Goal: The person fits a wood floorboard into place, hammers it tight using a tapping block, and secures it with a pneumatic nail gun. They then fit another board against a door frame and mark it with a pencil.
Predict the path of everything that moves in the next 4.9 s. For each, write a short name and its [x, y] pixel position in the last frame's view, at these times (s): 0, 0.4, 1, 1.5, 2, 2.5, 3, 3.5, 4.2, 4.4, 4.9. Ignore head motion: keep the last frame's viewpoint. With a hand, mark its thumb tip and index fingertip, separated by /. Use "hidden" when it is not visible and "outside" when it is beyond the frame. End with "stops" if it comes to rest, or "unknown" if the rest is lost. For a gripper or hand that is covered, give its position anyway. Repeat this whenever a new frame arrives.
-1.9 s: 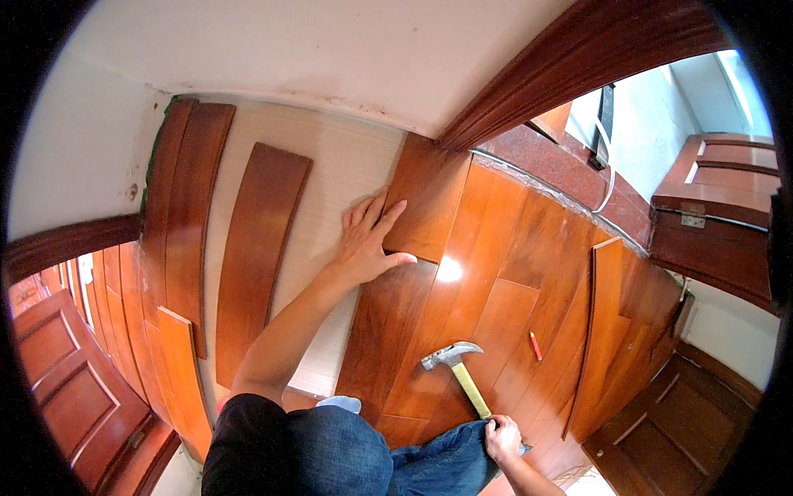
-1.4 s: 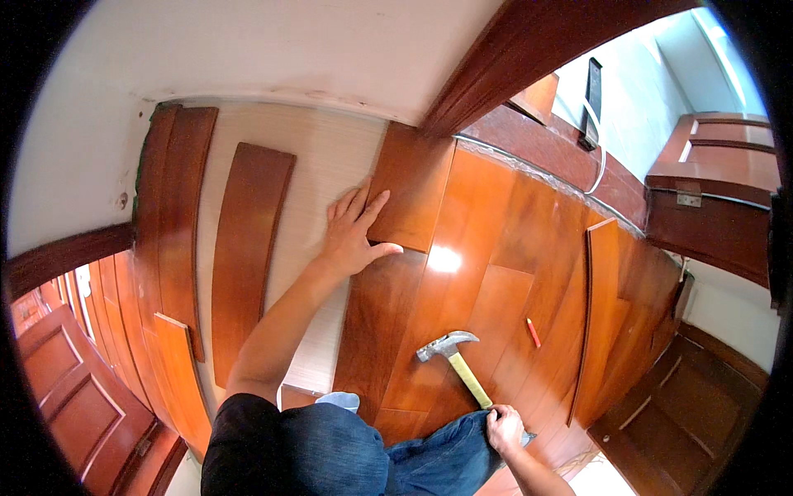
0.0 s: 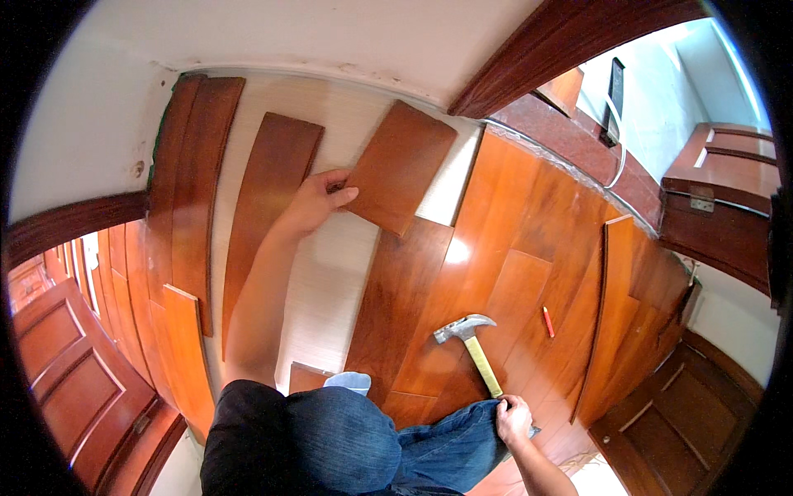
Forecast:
short reddish-brown floorboard piece: [396, 167] [374, 147] [374, 143] [373, 153] [433, 172] stops
left hand: [357, 189]/[357, 174] [337, 177]/[331, 167] [339, 172]/[333, 160] [332, 178]/[329, 167] [399, 203]/[391, 181] [405, 223]/[386, 174] [406, 213]/[389, 169] [410, 172]/[395, 149] [414, 161]/[397, 141] stops

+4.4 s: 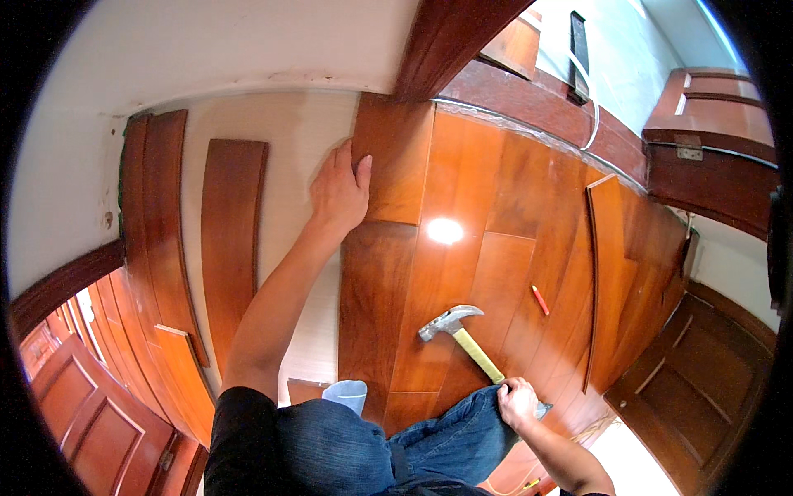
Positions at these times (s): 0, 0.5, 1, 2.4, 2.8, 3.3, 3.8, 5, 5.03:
left hand: [366, 157]/[348, 139] [364, 157]/[345, 140] [364, 157]/[346, 139] [352, 152]/[342, 138] [350, 153]/[340, 138] [356, 155]/[345, 140] [365, 156]/[347, 139] stops

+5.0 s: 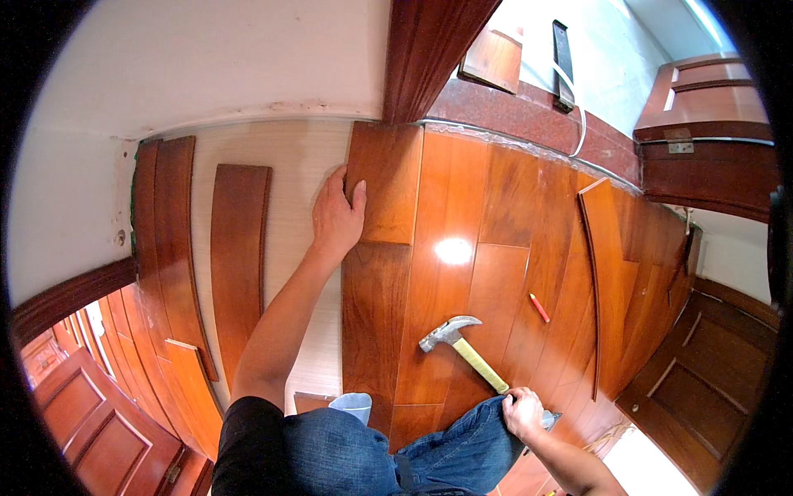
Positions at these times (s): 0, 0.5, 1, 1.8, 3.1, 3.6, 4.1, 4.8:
short reddish-brown floorboard piece: [383, 184] [383, 178] [385, 179] [387, 204] [383, 181] [383, 184] [384, 186] [387, 190]
left hand: [360, 182]/[343, 166] [369, 178]/[344, 161] [372, 179]/[340, 160] [415, 335]/[401, 292] [419, 182]/[378, 139] [412, 192]/[379, 150] [415, 193]/[382, 154] [414, 197]/[382, 160]

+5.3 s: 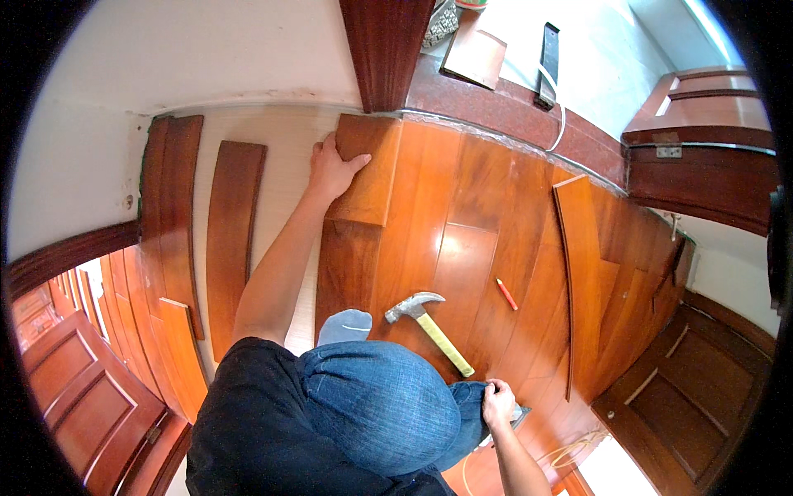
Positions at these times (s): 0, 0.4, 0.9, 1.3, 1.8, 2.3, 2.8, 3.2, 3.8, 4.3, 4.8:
red pencil: [507, 294] [507, 294] [507, 294] [507, 294] [507, 294] [507, 294] [507, 294] [507, 294] [496, 260] [421, 128] [424, 121]

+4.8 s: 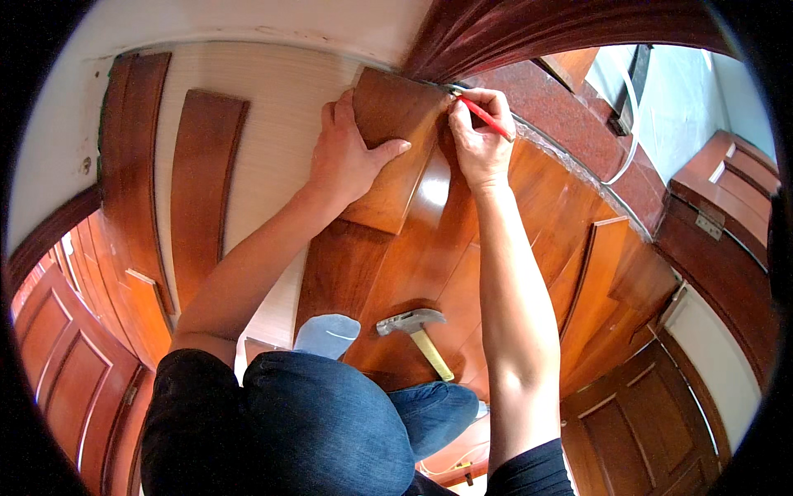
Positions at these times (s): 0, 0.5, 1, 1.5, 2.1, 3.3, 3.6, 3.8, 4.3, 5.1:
red pencil: [483, 115] [483, 118] [463, 121] [463, 128] [452, 111] [475, 142] [476, 141] [477, 141] [477, 139] [479, 134]
right hand: [455, 101]/[464, 97] [457, 103]/[464, 97] [463, 116]/[457, 90] [467, 122]/[458, 89] [464, 110]/[449, 89] [473, 130]/[473, 109] [472, 131]/[473, 108] [473, 131]/[473, 108] [475, 130]/[474, 108] [478, 127]/[477, 106]

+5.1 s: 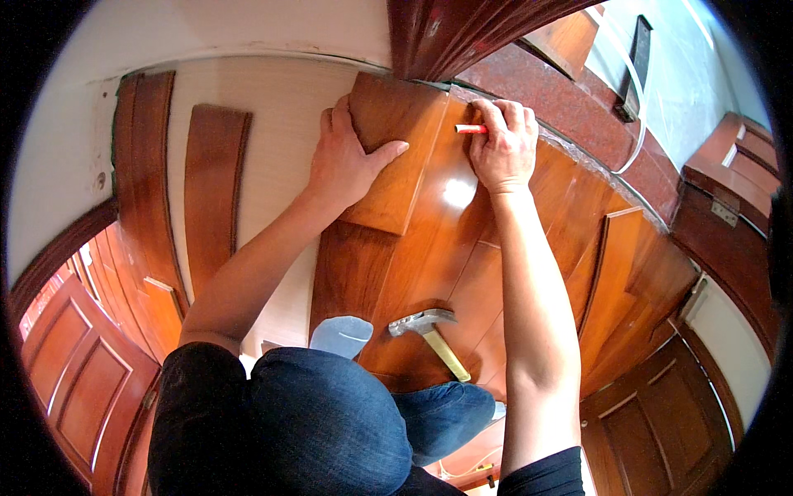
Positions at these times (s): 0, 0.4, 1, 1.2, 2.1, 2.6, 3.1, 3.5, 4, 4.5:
short reddish-brown floorboard piece: [394, 153] [390, 153] [379, 158] [384, 161] [369, 156] [374, 152] stops
red pencil: [478, 130] [478, 129] [474, 153] [472, 154] [467, 155] stops
left hand: [398, 145]/[346, 95] [387, 132]/[346, 93] [371, 156]/[341, 95] [370, 174]/[345, 94] [363, 145]/[334, 100] [381, 206]/[376, 128] [365, 238]/[385, 158] [363, 233]/[384, 168] stops
right hand: [479, 123]/[476, 102] [480, 123]/[478, 101] [474, 147]/[477, 128] stops

